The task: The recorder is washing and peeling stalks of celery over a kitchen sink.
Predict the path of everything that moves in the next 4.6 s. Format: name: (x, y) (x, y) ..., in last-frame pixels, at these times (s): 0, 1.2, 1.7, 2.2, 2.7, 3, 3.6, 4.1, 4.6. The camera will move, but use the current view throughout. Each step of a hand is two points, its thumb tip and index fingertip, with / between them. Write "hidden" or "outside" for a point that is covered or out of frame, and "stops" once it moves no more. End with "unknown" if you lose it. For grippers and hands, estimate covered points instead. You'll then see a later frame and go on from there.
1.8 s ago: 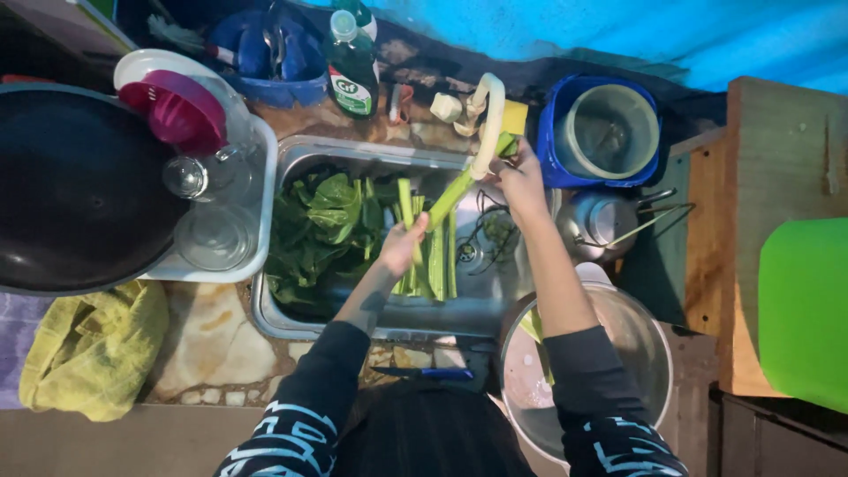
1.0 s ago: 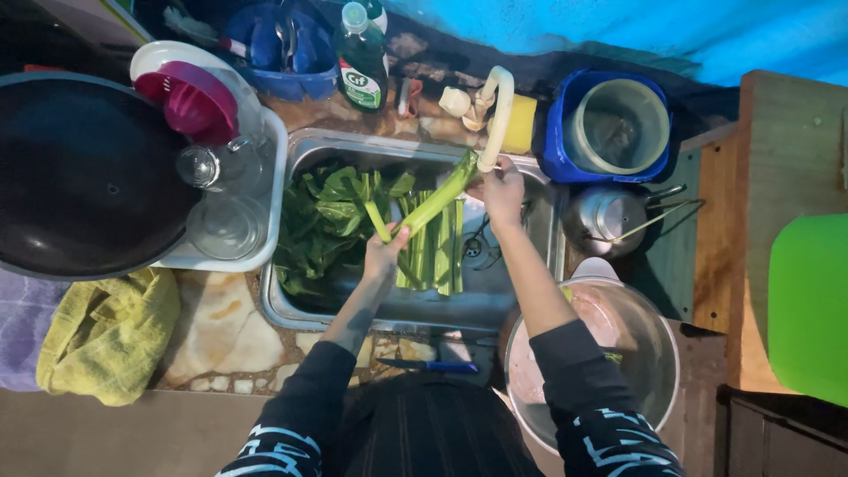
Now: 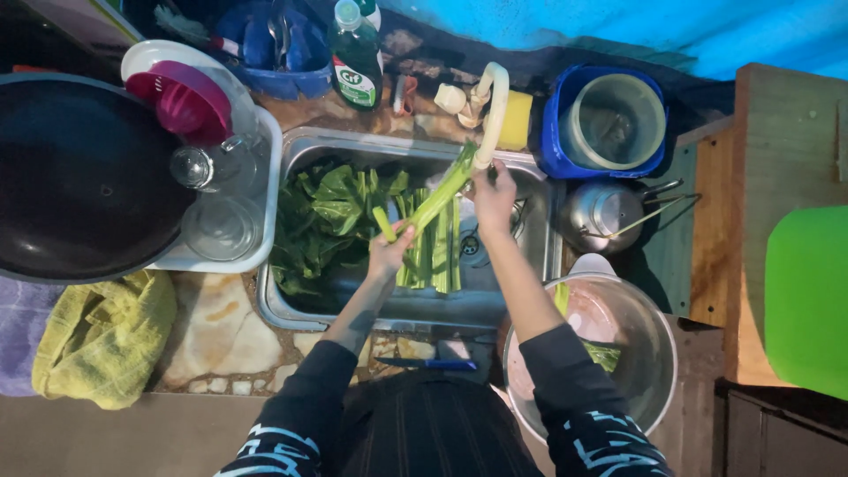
broad celery stalk: (439, 196) (467, 175) (442, 208) (440, 212) (442, 197) (475, 209) (625, 343) (568, 357) hidden
long thin celery stalk: (388, 231) (404, 218) (388, 251) (387, 252) (386, 243) (405, 240) (456, 188) (484, 190) (460, 212)
left hand: (412, 230)/(412, 222) (430, 211)/(428, 208) (410, 243)/(405, 239) (413, 247)/(408, 244) (410, 237)/(407, 234) (426, 237)/(424, 233) (476, 178)/(472, 187) (492, 192)/(485, 178) (442, 205)/(444, 189)
right hand: (478, 166)/(480, 156) (496, 150)/(482, 160) (463, 167)/(470, 160) (463, 160)/(469, 167) (487, 166)/(476, 155) (520, 184)/(525, 167) (632, 299)/(630, 282) (552, 326)/(561, 308) (497, 212)/(505, 203)

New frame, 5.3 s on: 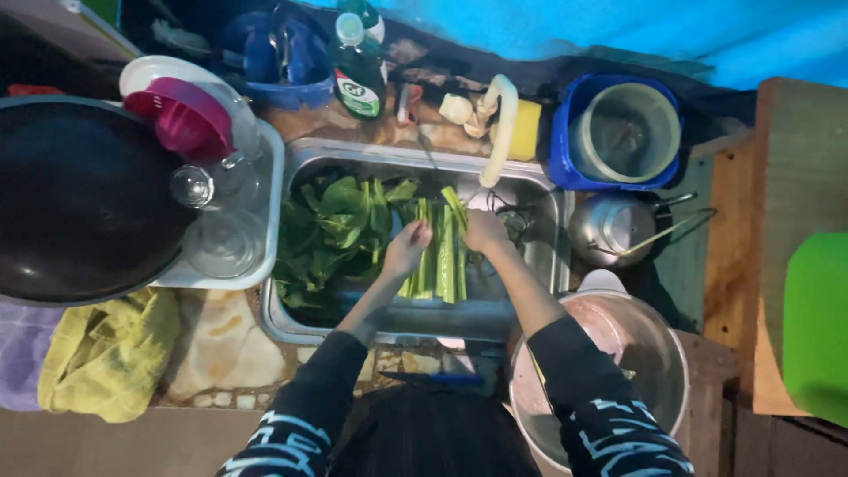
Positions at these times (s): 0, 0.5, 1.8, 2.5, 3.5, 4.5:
long thin celery stalk: (457, 212) (463, 197) (470, 184) (463, 195) (448, 226) (503, 162)
left hand: (427, 234)/(424, 224) (459, 207)/(459, 200) (470, 178)/(468, 178) (447, 213)/(442, 206) (415, 260)/(416, 257) (494, 172)/(494, 176)
right hand: (464, 232)/(464, 223) (466, 191)/(475, 188) (476, 176)/(475, 177) (496, 162)/(497, 154) (482, 176)/(476, 183) (512, 152)/(524, 143)

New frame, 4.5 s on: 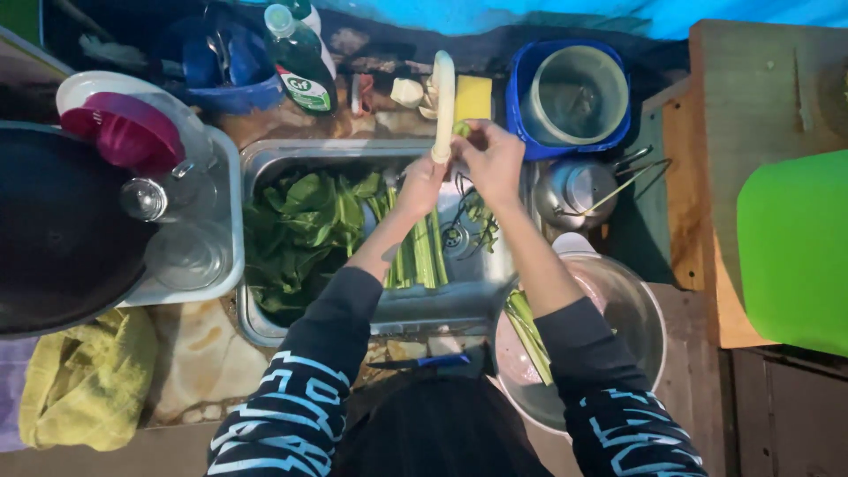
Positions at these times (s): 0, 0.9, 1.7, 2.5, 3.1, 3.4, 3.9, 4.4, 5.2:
long thin celery stalk: (448, 148) (403, 204) (429, 177) (581, 314) (573, 353) hidden hidden hidden hidden
thin celery stalk: hidden hidden hidden hidden (398, 227) (421, 206) (403, 201) (405, 211) (414, 215)
leafy-tipped celery stalk: hidden hidden hidden hidden (385, 232) (402, 203) (379, 207) (381, 213) (395, 208)
wide ribbed celery stalk: hidden hidden hidden hidden (380, 231) (394, 203) (373, 208) (374, 214) (388, 208)
left hand: (446, 160)/(447, 164) (377, 236)/(386, 231) (388, 235)/(394, 226) (415, 267)/(384, 254) (405, 263)/(389, 256) (423, 248)/(406, 228) (398, 236)/(399, 229) (396, 241)/(399, 231) (407, 236)/(409, 230)
right hand: (455, 137)/(466, 127) (416, 168)/(413, 154) (422, 172)/(425, 162) (579, 334)/(582, 322) (478, 246)/(489, 228) (409, 196)/(413, 199) (400, 184)/(397, 182) (407, 165)/(411, 186) (415, 153)/(415, 170)

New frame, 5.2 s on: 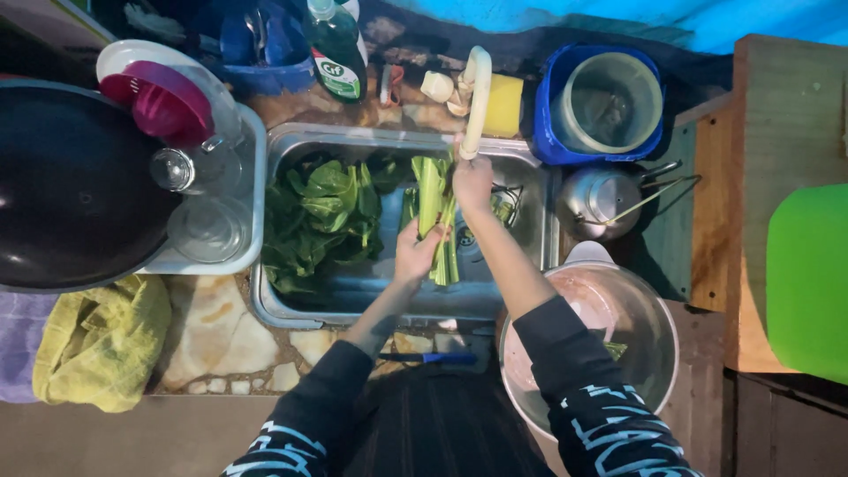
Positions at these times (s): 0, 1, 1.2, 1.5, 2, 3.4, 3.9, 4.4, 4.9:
thin celery stalk: (449, 205) (473, 137) (464, 147) (441, 186) (443, 200) (618, 324) hidden hidden hidden
leafy-tipped celery stalk: (432, 196) (437, 154) (425, 164) (412, 191) (409, 210) (438, 196) (445, 170) (444, 180) (443, 192)
wide ribbed celery stalk: (425, 196) (430, 154) (419, 164) (404, 191) (403, 209) (433, 194) (438, 172) (433, 181) (413, 184)
left hand: (441, 225)/(443, 219) (449, 180)/(447, 175) (435, 194)/(430, 185) (421, 218)/(417, 210) (420, 235)/(416, 229) (441, 216)/(435, 206) (448, 194)/(452, 188) (442, 199)/(441, 195) (444, 212)/(430, 202)
right hand: (457, 143)/(455, 161) (475, 148)/(474, 148) (459, 161)/(461, 157) (447, 176)/(451, 163) (468, 148)/(470, 146) (611, 318)/(623, 306) (459, 179)/(463, 176) (429, 178)/(453, 153) (444, 160)/(451, 178)

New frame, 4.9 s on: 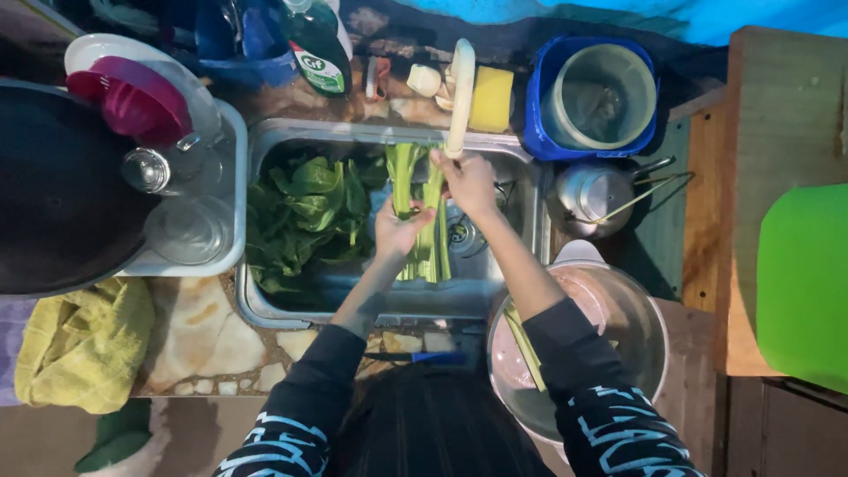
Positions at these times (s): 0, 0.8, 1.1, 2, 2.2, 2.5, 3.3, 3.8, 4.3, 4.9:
leafy-tipped celery stalk: (432, 189) (426, 190) (426, 192) (442, 151) (445, 147) (452, 144) (450, 147) (459, 144) (465, 145) (546, 116)
wide ribbed celery stalk: (401, 182) (395, 185) (393, 183) (415, 149) (421, 149) (427, 168) (409, 165) (398, 174) (404, 161) (407, 168)
left hand: (433, 210)/(419, 200) (425, 215)/(413, 206) (422, 212)/(410, 203) (436, 167)/(425, 164) (441, 163)/(430, 159) (436, 179)/(422, 173) (429, 188)/(434, 188) (422, 194)/(423, 185) (426, 189)/(417, 176) (425, 196)/(417, 185)
right hand: (431, 157)/(439, 175) (419, 157)/(426, 154) (424, 145)/(431, 155) (437, 160)/(438, 155) (447, 155)/(448, 148) (458, 141)/(458, 135) (445, 157)/(451, 141) (454, 149)/(461, 132) (457, 153)/(467, 137) (525, 126)/(539, 108)

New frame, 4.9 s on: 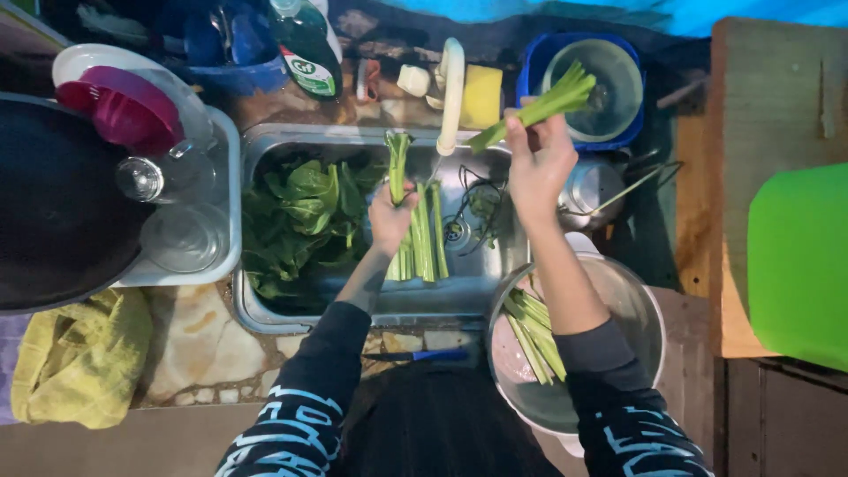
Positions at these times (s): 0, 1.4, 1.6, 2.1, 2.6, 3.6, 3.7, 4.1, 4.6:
wide ribbed celery stalk: (398, 170) (423, 189) (421, 196) (420, 206) (414, 188) (425, 155) (426, 156) (424, 173) (412, 193)
left hand: (416, 197)/(409, 187) (425, 197)/(435, 198) (425, 205)/(435, 216) (426, 207)/(437, 208) (417, 194)/(425, 190) (427, 166)/(425, 159) (427, 171)/(423, 165) (410, 213)/(407, 217) (402, 235)/(401, 238)
right hand: (512, 124)/(525, 105) (422, 173)/(434, 157) (408, 170)/(426, 162) (403, 172)/(411, 171) (406, 159)/(412, 145) (437, 148)/(439, 132) (437, 148)/(439, 131) (442, 150)/(442, 129) (422, 164)/(429, 155)

